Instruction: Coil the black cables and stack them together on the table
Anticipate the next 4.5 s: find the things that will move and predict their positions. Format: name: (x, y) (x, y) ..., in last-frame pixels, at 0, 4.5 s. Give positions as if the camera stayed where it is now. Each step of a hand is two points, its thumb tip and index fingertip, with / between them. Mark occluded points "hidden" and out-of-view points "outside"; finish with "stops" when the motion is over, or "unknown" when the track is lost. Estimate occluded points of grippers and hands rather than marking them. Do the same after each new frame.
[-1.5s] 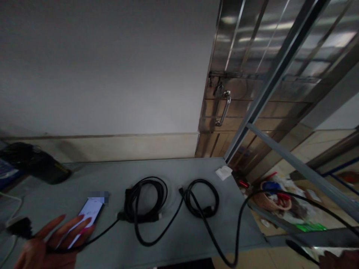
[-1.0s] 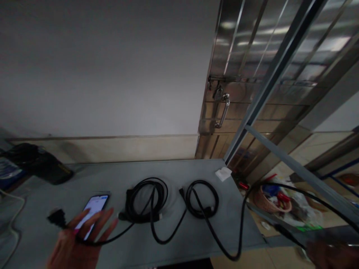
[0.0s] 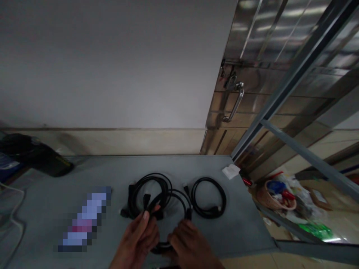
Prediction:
black cable: (168, 220) (172, 241)
black cable: (208, 198) (168, 238)
left hand: (152, 213)/(158, 210) (154, 235)/(164, 231)
right hand: (162, 248)/(167, 244) outside/(151, 243)

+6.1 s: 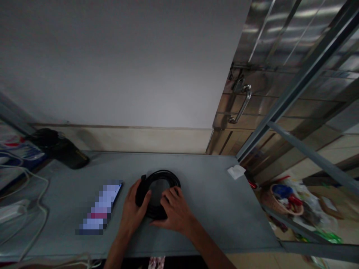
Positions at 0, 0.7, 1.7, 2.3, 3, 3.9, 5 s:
black cable: (159, 195) (180, 199) (192, 194) (192, 187) stops
black cable: (159, 194) (180, 198) (192, 192) (192, 185) stops
thin black cable: (162, 192) (182, 199) (193, 196) (192, 188) stops
left hand: (149, 190)/(143, 179) (170, 199)/(162, 182) (182, 192)/(179, 175) (185, 168)/(184, 171) (159, 156)/(159, 173) (159, 157)/(156, 174) (169, 158)/(164, 173)
right hand: (148, 229)/(160, 203) (179, 236)/(186, 203) (198, 194)/(207, 179) (197, 162)/(197, 166) (210, 157)/(215, 169) (210, 158)/(214, 169) (207, 159)/(214, 171)

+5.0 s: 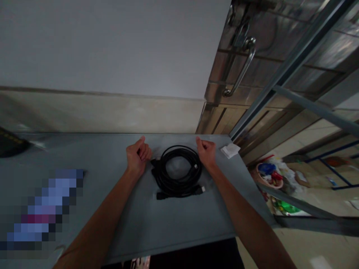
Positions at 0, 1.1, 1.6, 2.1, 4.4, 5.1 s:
black cable: (178, 170) (178, 170) (178, 170) (178, 170) (235, 119) hidden
left hand: (146, 135)/(140, 155) (143, 136)/(135, 155) (142, 137)/(135, 156) (140, 137)/(134, 157) (133, 135)/(126, 154) (142, 144)/(160, 144)
right hand: (197, 136)/(204, 150) (200, 134)/(205, 148) (200, 134)/(205, 148) (200, 134)/(205, 148) (275, 96)/(245, 117) unknown

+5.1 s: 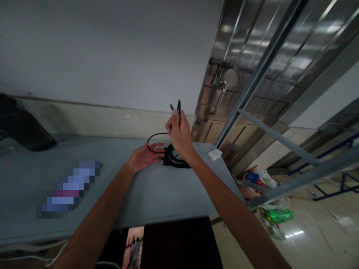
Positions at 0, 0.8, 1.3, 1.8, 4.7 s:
black cable: hidden (160, 140) (190, 100) hidden (146, 155)
left hand: (151, 143)/(162, 145) (148, 139)/(159, 140) (125, 135)/(133, 136) (143, 157)/(163, 148) (136, 138)/(146, 138)

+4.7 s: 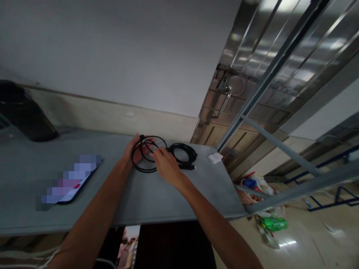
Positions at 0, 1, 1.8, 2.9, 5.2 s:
black cable: (182, 155) (182, 155) (183, 156) (184, 157) (194, 185)
black cable: (149, 153) (141, 161) (140, 165) (131, 158) (135, 158)
right hand: (152, 154)/(153, 156) (133, 177)/(136, 170) (178, 170)/(181, 164) (193, 158)/(191, 157) unknown

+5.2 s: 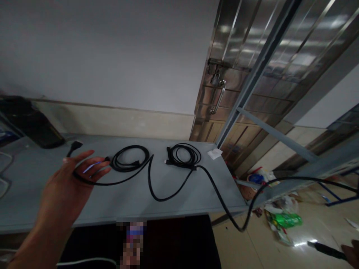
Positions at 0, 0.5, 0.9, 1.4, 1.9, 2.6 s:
black cable: (188, 179) (191, 182) (193, 191) (165, 186) (142, 157) (132, 158)
left hand: (73, 156)/(92, 153) (71, 160)/(92, 156) (130, 169)/(140, 167) (151, 178)/(157, 177) (133, 157)/(131, 158) (121, 161)/(115, 154)

